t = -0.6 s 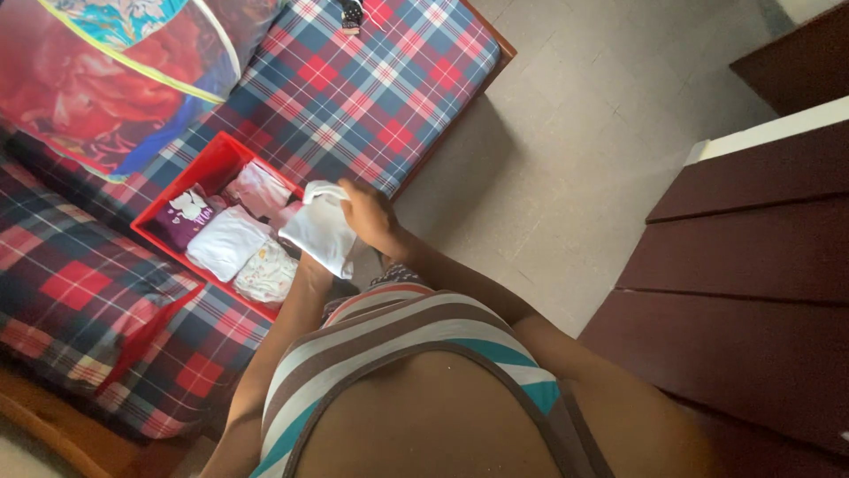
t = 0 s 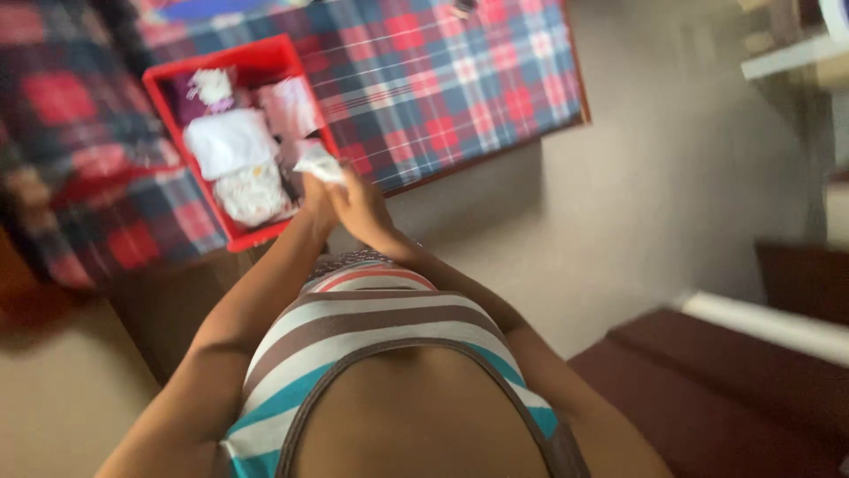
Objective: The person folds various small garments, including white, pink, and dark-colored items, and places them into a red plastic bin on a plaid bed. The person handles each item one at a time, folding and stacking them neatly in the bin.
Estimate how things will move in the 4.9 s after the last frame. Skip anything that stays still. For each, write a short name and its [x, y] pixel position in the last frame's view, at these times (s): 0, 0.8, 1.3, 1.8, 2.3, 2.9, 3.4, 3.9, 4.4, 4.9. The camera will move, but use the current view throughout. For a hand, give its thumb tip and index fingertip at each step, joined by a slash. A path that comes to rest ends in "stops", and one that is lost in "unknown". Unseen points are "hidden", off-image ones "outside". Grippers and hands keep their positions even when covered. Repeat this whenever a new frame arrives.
folded white garment: [318, 163] [237, 104] outside stops
red plastic bin: [241, 141] [241, 141] [241, 141] [226, 125] [307, 119] [614, 93] [803, 32] outside outside outside
left hand: [312, 153]/[338, 147] [234, 124]/[214, 118] [164, 130]/[146, 126] [176, 150]/[169, 154] [229, 84]/[228, 97] [579, 12]/[556, 21] outside outside outside outside
right hand: [326, 190]/[333, 172] [263, 105]/[262, 82] [274, 137]/[282, 121] [303, 141]/[311, 146] [375, 171]/[381, 184] [623, 178]/[628, 188] [789, 125]/[792, 136] outside outside outside

